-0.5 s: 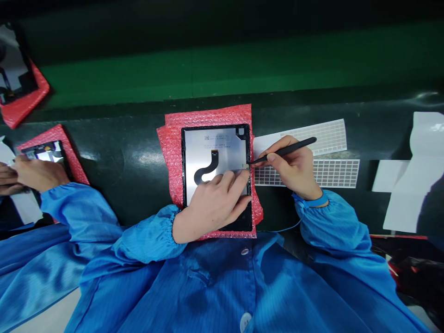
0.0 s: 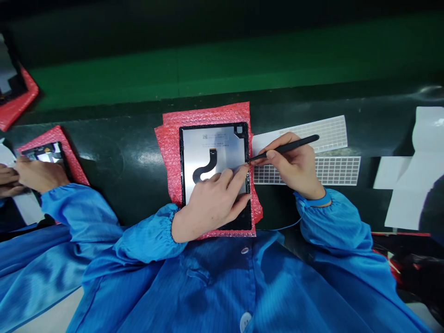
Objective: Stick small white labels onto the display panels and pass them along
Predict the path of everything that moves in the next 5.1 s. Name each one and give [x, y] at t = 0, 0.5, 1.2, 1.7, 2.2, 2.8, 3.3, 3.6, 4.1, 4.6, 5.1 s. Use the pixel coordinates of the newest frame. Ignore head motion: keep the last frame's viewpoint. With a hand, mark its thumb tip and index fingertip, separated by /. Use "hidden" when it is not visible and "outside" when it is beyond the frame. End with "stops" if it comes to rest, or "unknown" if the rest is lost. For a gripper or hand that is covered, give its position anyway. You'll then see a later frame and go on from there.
black tweezers: [284, 149] [313, 134] [310, 161] [312, 161] [308, 149] [308, 150] [315, 146] [324, 133] [198, 137] stops
left hand: [248, 194]/[247, 165] [249, 194]/[247, 164] [248, 194]/[245, 164] [248, 193]/[245, 164] [248, 194]/[245, 164] [248, 193]/[245, 164] [248, 194]/[245, 164] [247, 215]/[244, 175] [217, 200]/[218, 166] [221, 201]/[221, 177] [221, 199]/[228, 166]
right hand: [267, 152]/[269, 150] [289, 137]/[299, 134] [291, 164]/[295, 162] [291, 165]/[296, 162] [287, 154]/[295, 150] [287, 153]/[294, 150] [295, 147]/[301, 148] [295, 133]/[302, 137] [181, 140]/[191, 142] stops

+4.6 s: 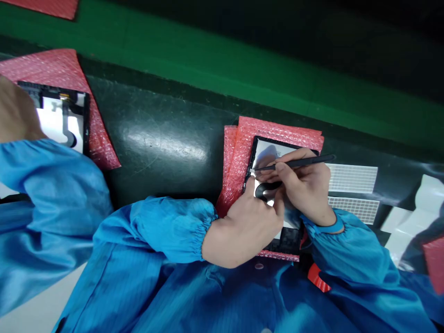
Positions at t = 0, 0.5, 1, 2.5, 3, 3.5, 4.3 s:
black tweezers: [293, 164] [292, 163] [370, 178] [361, 178] [359, 177] [363, 178] [311, 168]
display panel with flex cable: [279, 194] [279, 194] [279, 194] [265, 52] [238, 41] stops
red bubble wrap sleeve: [273, 188] [273, 188] [273, 188] [258, 51] [232, 39] stops
left hand: [282, 227]/[278, 199] [280, 224]/[288, 191] [262, 200]/[241, 193] [328, 48]/[332, 4] [325, 219]/[309, 184] [319, 215]/[308, 180] [274, 220]/[273, 191]
right hand: [274, 160]/[279, 163] [272, 160]/[277, 162] [344, 168]/[346, 170] [343, 175]/[346, 174] [339, 174]/[346, 172] [347, 172]/[349, 173] [294, 163]/[293, 162]

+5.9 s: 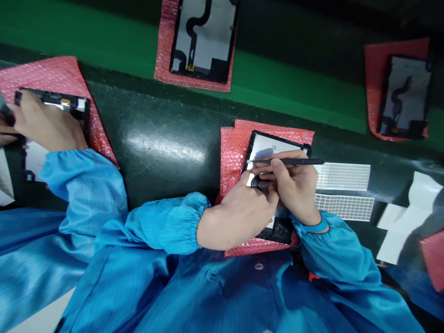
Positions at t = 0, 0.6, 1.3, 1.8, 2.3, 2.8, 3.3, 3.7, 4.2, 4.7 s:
black tweezers: [287, 162] [287, 161] [341, 209] [326, 206] [339, 206] [342, 185] stops
left hand: [268, 209]/[266, 191] [265, 216]/[267, 191] [280, 221]/[269, 201] [259, 184]/[247, 182] [250, 178]/[238, 161] [299, 224]/[300, 194] [299, 223]/[299, 193] [299, 224]/[300, 193] stops
right hand: [272, 157]/[273, 158] [269, 156]/[271, 157] [323, 205]/[324, 202] [309, 205]/[310, 201] [325, 204]/[322, 203] [328, 181]/[323, 179] stops

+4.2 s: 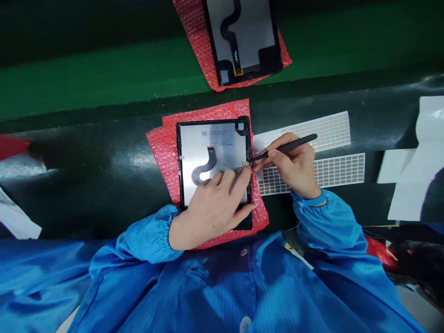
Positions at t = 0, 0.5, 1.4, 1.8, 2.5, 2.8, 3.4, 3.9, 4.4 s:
black tweezers: [285, 148] [287, 147] [326, 134] [324, 133] [330, 134] [329, 132] [328, 136] [316, 130] [312, 129]
display panel with flex cable: [214, 171] [214, 171] [215, 185] [194, 185] outside [96, 34] stops
display panel with flex cable: [243, 31] [243, 31] [243, 31] [243, 31] [243, 31] [159, 29] [145, 30] [214, 191] [223, 188]
red bubble wrap sleeve: [212, 171] [212, 171] [215, 188] [198, 192] outside [94, 42] stops
red bubble wrap sleeve: [232, 37] [232, 37] [232, 37] [232, 37] [232, 37] [150, 21] [127, 33] [204, 188] [213, 185]
left hand: [253, 202]/[248, 167] [254, 202]/[248, 166] [170, 173]/[168, 183] [166, 170]/[160, 164] outside [140, 14]/[127, 14] [118, 35]/[82, 13] [183, 197]/[138, 153] [185, 196]/[159, 164]
right hand: [266, 151]/[269, 150] [268, 149]/[270, 147] [310, 129]/[312, 130] [308, 131]/[311, 130] [318, 126]/[314, 132] [317, 129]/[313, 132] [314, 129]/[313, 131] [296, 136]/[301, 132] [293, 136]/[300, 132]

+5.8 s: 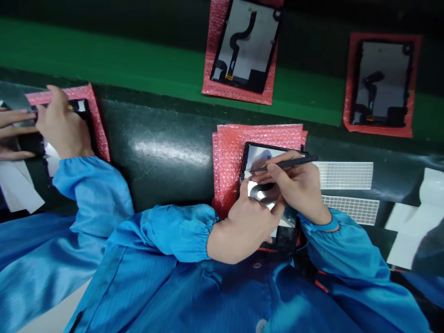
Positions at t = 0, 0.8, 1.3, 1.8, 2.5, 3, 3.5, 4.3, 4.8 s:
black tweezers: [284, 164] [283, 167] [283, 168] [379, 193] [322, 207] [321, 207] [357, 196] [343, 188] [344, 188]
left hand: [268, 232]/[279, 194] [266, 233]/[272, 200] [264, 237]/[269, 199] [265, 240]/[277, 195] [281, 233]/[274, 195] [285, 228]/[279, 205] [301, 232]/[301, 202] [303, 231]/[301, 201] [303, 231]/[302, 197]
right hand: [266, 162]/[269, 164] [263, 164]/[265, 168] [261, 169]/[265, 168] [355, 185]/[359, 187] [303, 210]/[308, 205] [301, 208]/[307, 204] [341, 195]/[338, 191] [329, 187]/[324, 185] [331, 187]/[325, 185]

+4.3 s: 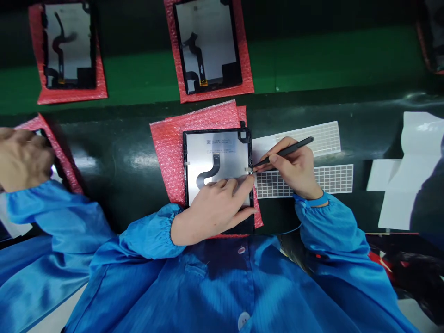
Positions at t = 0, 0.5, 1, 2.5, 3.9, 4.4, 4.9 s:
black tweezers: [283, 153] [283, 153] [284, 153] [282, 146] [308, 136] [309, 138] [315, 136]
display panel with flex cable: [219, 180] [219, 180] [219, 180] [229, 186] [194, 11] stops
display panel with flex cable: [207, 44] [207, 44] [207, 44] [207, 44] [116, 55] [76, 20] hidden
red bubble wrap sleeve: [201, 170] [201, 170] [201, 170] [217, 185] [175, 1] stops
red bubble wrap sleeve: [208, 48] [208, 48] [208, 48] [208, 48] [122, 59] [79, 36] hidden
left hand: [255, 207]/[251, 176] [255, 207]/[250, 172] [254, 206]/[249, 170] [211, 164]/[207, 142] [91, 41]/[91, 49] outside unknown
right hand: [266, 155]/[270, 155] [266, 155]/[270, 155] [268, 155]/[271, 154] [255, 152]/[259, 136] [297, 126]/[292, 127] [297, 128]/[292, 128] [303, 132]/[296, 129]

